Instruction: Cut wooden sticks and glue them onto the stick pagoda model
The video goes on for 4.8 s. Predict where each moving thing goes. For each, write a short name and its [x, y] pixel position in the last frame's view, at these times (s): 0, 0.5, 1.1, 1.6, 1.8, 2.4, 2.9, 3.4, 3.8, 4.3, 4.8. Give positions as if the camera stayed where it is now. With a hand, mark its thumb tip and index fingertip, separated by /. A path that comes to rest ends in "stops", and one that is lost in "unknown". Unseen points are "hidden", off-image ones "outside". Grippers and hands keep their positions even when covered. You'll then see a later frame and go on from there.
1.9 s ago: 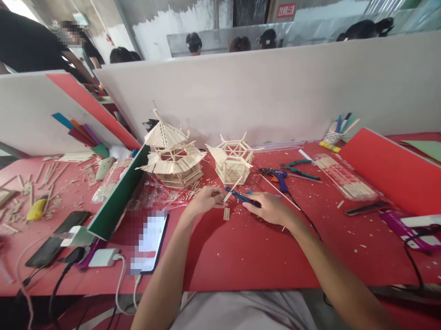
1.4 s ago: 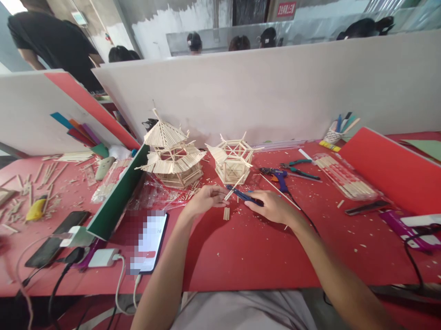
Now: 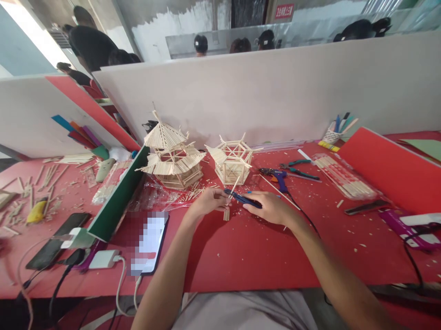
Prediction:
blue-handled cutting pliers: [249, 201] [255, 185] [260, 195] [257, 194] [258, 194] [260, 193] [262, 195] [268, 198] [260, 197] [254, 195] [255, 197]
long wooden stick: [234, 189] [235, 186] [243, 186] [245, 189] [245, 189] [245, 187] [244, 186] [233, 184] [229, 181] [228, 181] [233, 186]
left hand: [234, 202]/[231, 201] [234, 203]/[229, 203] [244, 202]/[240, 202] [246, 203]/[242, 204] [246, 202]/[243, 204] [250, 203]/[246, 204] [248, 203]/[245, 204] [238, 197]/[233, 198] [234, 193]/[229, 196] [233, 194]/[229, 195] [235, 201]/[231, 202]
right hand: [245, 204]/[238, 198] [252, 191]/[251, 188] [247, 196]/[252, 193] [243, 197]/[250, 194] [242, 197]/[251, 194] [245, 194]/[251, 192] [248, 194]/[251, 189] [254, 191]/[248, 185] [254, 194]/[246, 191] [248, 193]/[251, 203] [248, 200]/[256, 209]

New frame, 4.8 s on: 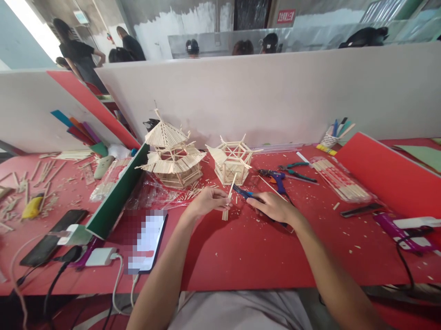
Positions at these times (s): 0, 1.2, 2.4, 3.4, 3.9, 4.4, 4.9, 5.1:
blue-handled cutting pliers: [254, 197] [248, 198] [249, 199] [246, 203] [242, 208] stops
left hand: [234, 201]/[230, 202] [232, 203]/[230, 202] [218, 211]/[216, 214] [223, 199]/[232, 190] [225, 208]/[236, 198] stops
right hand: [247, 200]/[254, 209] [240, 202]/[252, 210] [241, 202]/[255, 209] [239, 206]/[246, 211] [235, 211]/[246, 218] [235, 213]/[245, 218] [234, 213]/[244, 216] [234, 211]/[243, 215]

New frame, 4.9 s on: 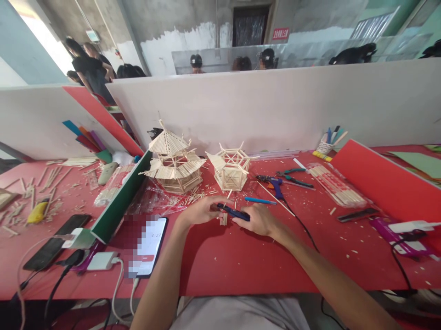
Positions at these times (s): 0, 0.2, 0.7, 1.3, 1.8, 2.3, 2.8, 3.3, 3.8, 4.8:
blue-handled cutting pliers: [240, 214] [239, 212] [255, 201] [261, 222] [261, 211] stops
left hand: [224, 214]/[235, 204] [223, 212]/[232, 203] [216, 215]/[220, 212] [215, 216]/[222, 210] [217, 213]/[220, 210] [210, 208]/[217, 206] [216, 213]/[217, 210] [216, 213]/[219, 213] [219, 224]/[221, 217] [221, 223]/[221, 218]
right hand: [233, 218]/[243, 221] [233, 215]/[242, 219] [250, 203]/[256, 202] [252, 216]/[254, 206] [223, 225]/[225, 214] stops

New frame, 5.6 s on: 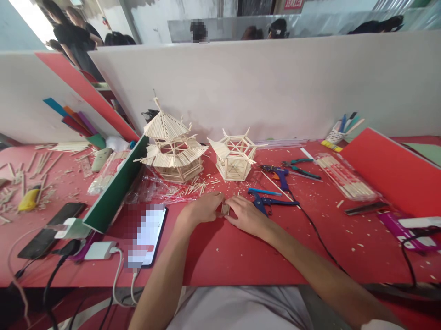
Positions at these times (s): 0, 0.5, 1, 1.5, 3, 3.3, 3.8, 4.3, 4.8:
long wooden stick: hidden hidden hidden hidden hidden hidden hidden [220, 194] [233, 191]
left hand: [218, 212]/[221, 208] [218, 213]/[225, 205] [217, 211]/[223, 205] [218, 212]/[223, 207] [221, 207]/[225, 206] [220, 207]/[225, 206] [213, 197]/[217, 194] [216, 194]/[216, 196] [231, 198]/[232, 195]
right hand: [226, 215]/[223, 207] [231, 210]/[226, 204] [229, 215]/[225, 206] [229, 215]/[224, 206] [231, 208]/[226, 202] [230, 208]/[226, 202] [228, 208]/[225, 200] [228, 207]/[225, 199] [234, 193]/[235, 191]

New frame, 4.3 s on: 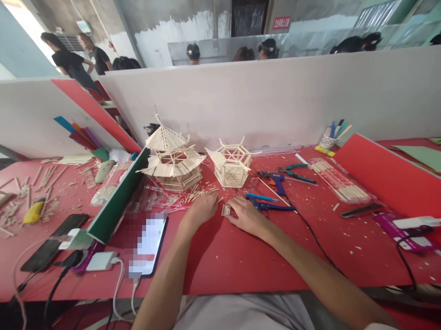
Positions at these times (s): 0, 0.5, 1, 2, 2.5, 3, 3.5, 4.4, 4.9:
long wooden stick: [219, 201] [231, 198] [235, 197] [240, 195] [239, 194] [239, 193] [237, 194] stops
short wooden stick piece: hidden hidden hidden hidden [224, 205] [226, 199] [233, 198] [232, 202] hidden
left hand: [215, 201]/[216, 203] [230, 204]/[231, 201] [230, 204]/[231, 202] [222, 209]/[228, 204] [221, 211]/[227, 202] [224, 207]/[230, 196] [234, 205]/[240, 193] [233, 202]/[238, 191] [231, 202]/[236, 196]
right hand: [227, 214]/[224, 206] [232, 200]/[233, 197] [237, 194]/[238, 195] [239, 194]/[237, 190] [235, 198]/[236, 190] [236, 198]/[236, 190] [235, 200]/[236, 192] [234, 199]/[236, 200] [235, 198]/[235, 198]

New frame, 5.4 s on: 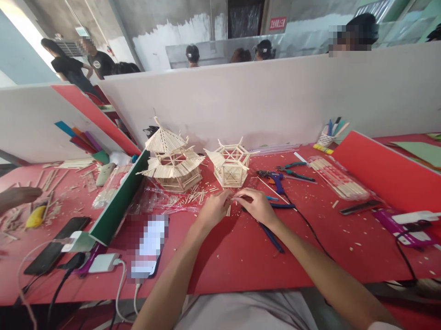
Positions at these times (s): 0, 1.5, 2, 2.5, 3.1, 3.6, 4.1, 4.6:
long wooden stick: [235, 197] [235, 199] [238, 200] [237, 200] [237, 199] [236, 198] [229, 194] [225, 192]
left hand: [230, 200]/[235, 197] [237, 203]/[238, 204] [242, 204]/[240, 208] [244, 206]/[238, 208] [243, 206]/[237, 208] [241, 204]/[236, 207] [233, 200]/[228, 203] [230, 196]/[224, 200]
right hand: [235, 197]/[233, 199] [235, 197]/[234, 193] [236, 200]/[234, 196] [236, 199]/[232, 195] [235, 199]/[232, 194] [237, 196]/[232, 191] [250, 208]/[256, 201] [260, 216]/[263, 205]

